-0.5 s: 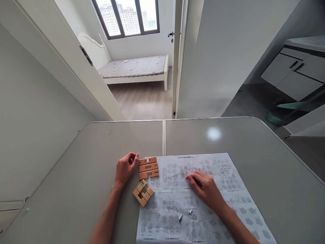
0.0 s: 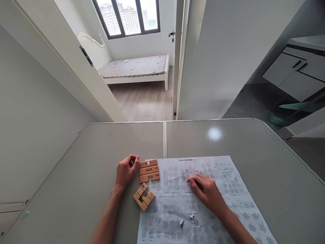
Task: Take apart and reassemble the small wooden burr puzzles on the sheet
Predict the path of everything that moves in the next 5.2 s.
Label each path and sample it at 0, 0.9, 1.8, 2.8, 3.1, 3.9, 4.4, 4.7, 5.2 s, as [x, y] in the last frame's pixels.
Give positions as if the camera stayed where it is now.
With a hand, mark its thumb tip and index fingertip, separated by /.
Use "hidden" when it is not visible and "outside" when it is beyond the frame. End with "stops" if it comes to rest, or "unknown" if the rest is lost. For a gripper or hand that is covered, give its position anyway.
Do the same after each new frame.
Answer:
reddish notched wooden slat: [148, 163] [148, 163] [148, 163] [148, 163] [148, 163] [148, 163] [153, 162] [154, 161] [157, 161]
reddish slotted wooden slat: [149, 170] [149, 170] [149, 170] [149, 170] [149, 170] [151, 170] [152, 169] [153, 168] [157, 167]
reddish notched wooden slat: [150, 176] [150, 176] [150, 176] [150, 176] [150, 176] [154, 176] [154, 176] [155, 175] [158, 174]
left hand: [139, 158]/[137, 163] [139, 158]/[137, 163] [139, 158]/[137, 163] [139, 158]/[137, 163] [140, 158]/[138, 162] [147, 174]/[148, 169] [149, 174]/[148, 170] [150, 174]/[149, 169] [153, 173]/[152, 169]

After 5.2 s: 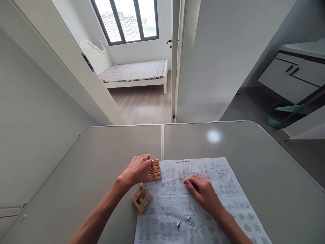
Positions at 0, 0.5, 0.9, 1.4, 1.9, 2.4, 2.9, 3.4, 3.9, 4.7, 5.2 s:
reddish notched wooden slat: [155, 163] [164, 164] [169, 164] [177, 169] [189, 172] [186, 170] stops
reddish slotted wooden slat: [155, 169] [164, 170] [169, 171] [176, 176] [180, 179] [184, 183] [183, 180] [184, 182] [188, 187] [180, 174] [182, 173]
reddish notched wooden slat: [156, 176] [165, 178] [170, 179] [177, 184] [192, 192] [190, 192] [184, 192] [189, 191] [198, 172] [186, 181] [186, 180]
left hand: [151, 175]/[150, 171] [160, 177]/[157, 174] [165, 178]/[162, 174] [172, 184]/[168, 178] [193, 187]/[186, 183] [186, 190]/[186, 177] [176, 179]/[179, 171] [175, 179]/[178, 174] [187, 194]/[184, 187] [175, 181]/[179, 173] [179, 184]/[183, 170]
right hand: [187, 181]/[185, 188] [188, 181]/[186, 188] [187, 181]/[186, 188] [188, 180]/[187, 187] [193, 178]/[191, 185] [193, 177]/[191, 182] [186, 195]/[185, 189] [184, 193]/[187, 193] [199, 172]/[195, 175] [189, 182]/[185, 188] [189, 181]/[187, 188]

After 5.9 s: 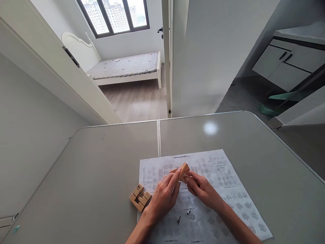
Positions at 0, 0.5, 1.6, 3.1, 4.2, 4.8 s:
reddish notched wooden slat: [183, 170] [183, 170] [183, 170] [183, 170] [183, 174] [190, 171]
reddish slotted wooden slat: [182, 171] [173, 168] [178, 178] [175, 177] [175, 184] [179, 188]
reddish notched wooden slat: [185, 177] [181, 175] [181, 178] [183, 178] [182, 188] [186, 193]
left hand: [178, 184]/[182, 169] [170, 177]/[171, 164] [176, 179]/[179, 173] [168, 177]/[171, 178] [168, 175]/[173, 180] [173, 178]/[177, 182]
right hand: [186, 178]/[185, 184] [187, 179]/[189, 189] [183, 186]/[190, 195] [194, 173]/[198, 184] [186, 176]/[186, 172] [199, 164]/[197, 164]

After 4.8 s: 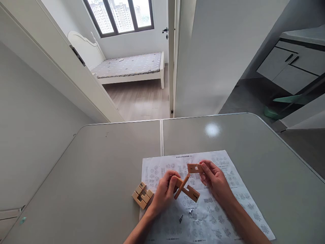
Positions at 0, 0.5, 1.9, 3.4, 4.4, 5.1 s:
reddish notched wooden slat: [196, 168] [191, 178] [187, 187] [184, 180] [181, 181] [192, 165]
reddish slotted wooden slat: [182, 186] [181, 192] [186, 188] [187, 178] [187, 181] [191, 164]
reddish notched wooden slat: [189, 191] [190, 194] [190, 197] [190, 187] [185, 188] [191, 164]
left hand: [176, 176]/[180, 180] [177, 178]/[182, 182] [178, 178]/[185, 180] [194, 212]/[182, 168] [195, 213]/[184, 168] [185, 188]/[178, 162]
right hand: [202, 164]/[200, 164] [197, 171]/[194, 174] [189, 179]/[188, 182] [192, 174]/[191, 176] [191, 181]/[194, 185] [197, 171]/[195, 169]

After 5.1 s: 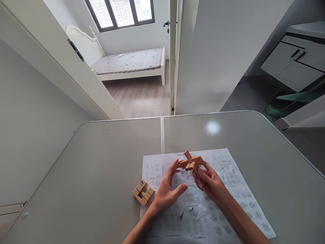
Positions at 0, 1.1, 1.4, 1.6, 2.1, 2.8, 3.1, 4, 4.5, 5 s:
reddish notched wooden slat: [193, 163] [220, 151] stops
reddish slotted wooden slat: [191, 162] [221, 153] stops
reddish notched wooden slat: [191, 161] [220, 149] [220, 152] stops
pair of pale notched wooden blocks: [145, 192] [145, 192] [145, 192] [145, 192] [145, 192] [144, 196] [146, 196] [192, 183] [199, 176] [198, 175]
pale notched wooden block: [140, 197] [140, 197] [140, 197] [140, 197] [139, 199] [138, 202] [140, 203] [183, 188] [189, 180] [192, 177]
left hand: [186, 185]/[178, 160] [188, 186]/[188, 176] [190, 192]/[193, 187] [179, 197]/[185, 193] [151, 195]/[137, 182] [149, 198]/[137, 185] [151, 199]/[138, 185] [194, 190]/[187, 169] [206, 194]/[197, 164] [201, 198]/[192, 161]
right hand: [198, 169]/[196, 167] [216, 158]/[219, 149] [204, 165]/[202, 159] [194, 171]/[191, 169] [192, 174]/[189, 174] [191, 175]/[188, 175] [191, 176]/[187, 175] [202, 162]/[185, 168] [203, 160]/[189, 167] [202, 161]/[187, 163]

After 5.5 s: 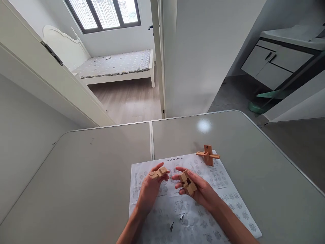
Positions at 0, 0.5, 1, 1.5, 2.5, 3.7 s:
pair of pale notched wooden blocks: [188, 183] [184, 182] [188, 182] [187, 179] [181, 182] [181, 187]
pale notched wooden block: [159, 174] [153, 174] [159, 177] [162, 178] [163, 177] [166, 174]
left hand: [150, 174]/[163, 165] [150, 169]/[158, 181] [158, 173]/[165, 177] [159, 173]/[168, 177] [163, 177]/[169, 177] [163, 177]/[171, 178]
right hand: [188, 170]/[177, 170] [186, 173]/[175, 174] [188, 171]/[179, 184] [192, 172]/[180, 177] [187, 179]/[177, 184] [175, 189]/[174, 185]

